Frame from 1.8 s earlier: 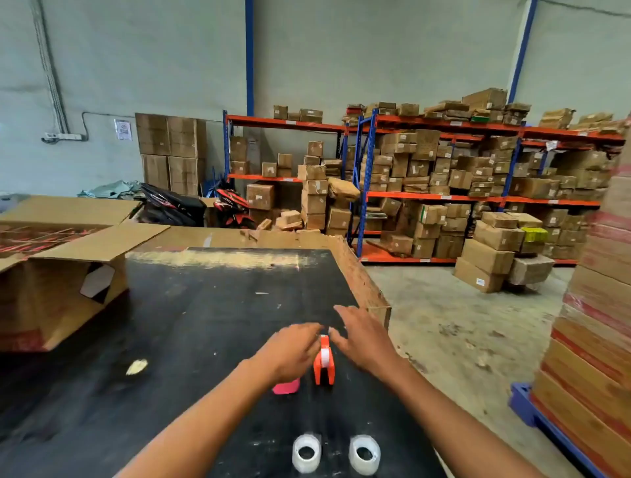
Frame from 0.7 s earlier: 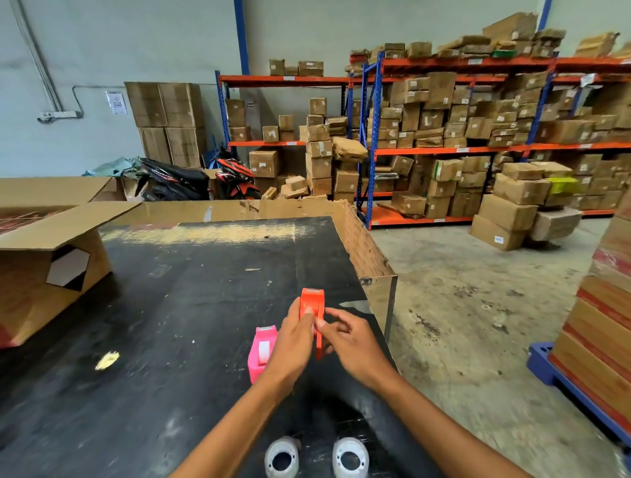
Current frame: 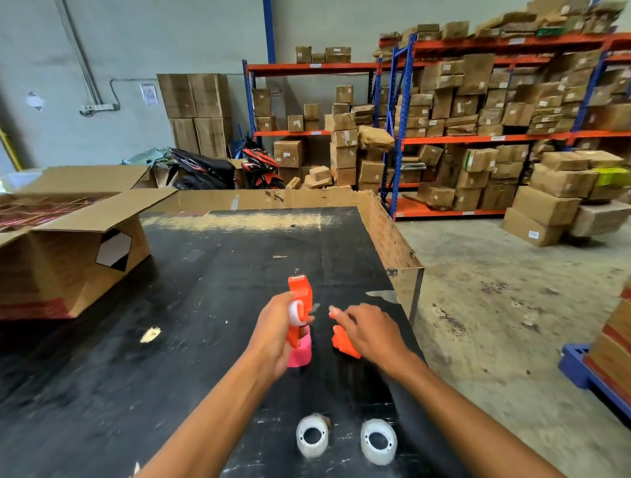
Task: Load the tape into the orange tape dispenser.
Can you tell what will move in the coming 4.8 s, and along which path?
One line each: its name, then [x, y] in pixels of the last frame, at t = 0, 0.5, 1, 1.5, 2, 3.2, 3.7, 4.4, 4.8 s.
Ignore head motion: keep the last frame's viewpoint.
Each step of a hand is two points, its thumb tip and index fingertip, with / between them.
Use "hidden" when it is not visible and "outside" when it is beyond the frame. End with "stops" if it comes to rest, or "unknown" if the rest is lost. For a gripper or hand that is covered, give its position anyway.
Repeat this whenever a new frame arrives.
orange tape dispenser body: [299, 306] [338, 367] [243, 452] [248, 477] [254, 474] [279, 338] [305, 339] [255, 353] [244, 421]
orange dispenser side cover: [344, 341] [295, 408] outside outside outside [300, 319] [315, 342] [201, 422] outside
clear tape roll: [379, 441] [379, 441] [338, 428] [291, 466] [280, 468] [287, 341] [313, 347] [272, 356] [265, 426]
white empty tape core: [296, 312] [398, 397] [416, 433] [435, 469] stops
left hand: [298, 298]/[306, 301] [341, 351]/[345, 338] [248, 432]/[257, 420] [255, 455]/[265, 445] [254, 455]/[280, 437] [278, 328]/[289, 331] [304, 332]/[308, 319] [251, 336]/[255, 302] [236, 399]/[251, 348]
right hand: [331, 308]/[345, 333] [387, 401]/[394, 392] [317, 449]/[335, 404] [282, 473]/[288, 419] outside/[283, 412] [312, 325]/[308, 308] [319, 346]/[314, 318] [266, 340]/[265, 315] [243, 430]/[252, 414]

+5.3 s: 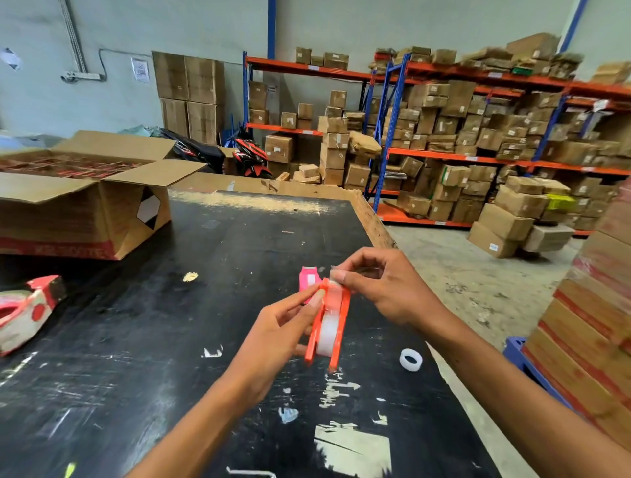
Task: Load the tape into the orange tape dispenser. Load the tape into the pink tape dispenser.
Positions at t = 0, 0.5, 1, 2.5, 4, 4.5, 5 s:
orange tape dispenser body: [326, 321] [326, 315] [344, 278] stops
orange dispenser side cover: [340, 328] [338, 320] [354, 280] hidden [353, 282] stops
clear tape roll: [327, 332] [326, 326] [346, 278] hidden [348, 283] stops
clear tape roll: [329, 340] [329, 340] [329, 340] [329, 340] [329, 340] [328, 335] [326, 297]
white empty tape core: [311, 279] [311, 279] hidden [312, 284] [367, 352] [365, 357] [363, 361]
small clear plastic spindle: hidden hidden hidden hidden [331, 312] [303, 314] [318, 298]
left hand: [326, 298]/[334, 281] [337, 311]/[331, 280] [344, 260]/[354, 274] [320, 297]/[312, 286] [331, 312]/[331, 309] [300, 311]/[304, 308] [319, 298]/[325, 292]
right hand: [334, 273]/[336, 276] [335, 274]/[336, 279] [353, 265]/[345, 277] [315, 281]/[312, 278] [375, 356]/[371, 353] [318, 339]/[325, 320] [320, 307]/[322, 287]

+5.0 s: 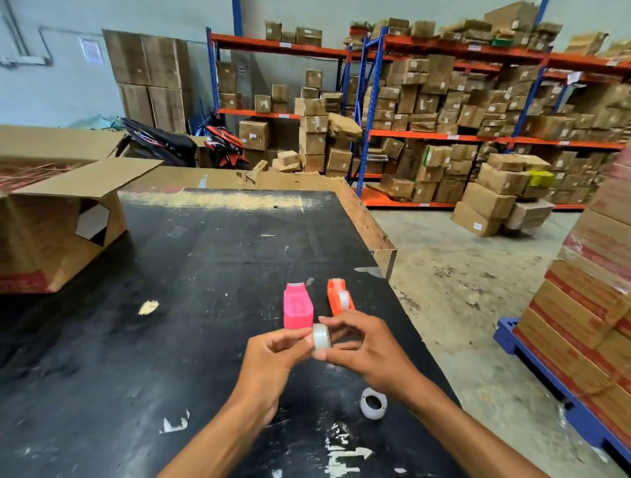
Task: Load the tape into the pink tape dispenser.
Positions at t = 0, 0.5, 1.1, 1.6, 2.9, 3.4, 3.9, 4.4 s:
clear tape roll: [320, 337] [319, 319] [298, 291] [300, 300] stops
left hand: [312, 339]/[319, 330] [326, 315]/[327, 312] [288, 306]/[298, 296] [292, 303]/[301, 297] [291, 305]/[292, 290] [288, 309]/[295, 293] [289, 304]/[290, 279] [372, 355]/[368, 336]
right hand: [315, 353]/[315, 325] [320, 329]/[313, 310] [292, 305]/[297, 289] [296, 307]/[301, 306] [297, 273]/[295, 273] [297, 282]/[292, 285] [321, 263]/[316, 265] [408, 374]/[405, 362]

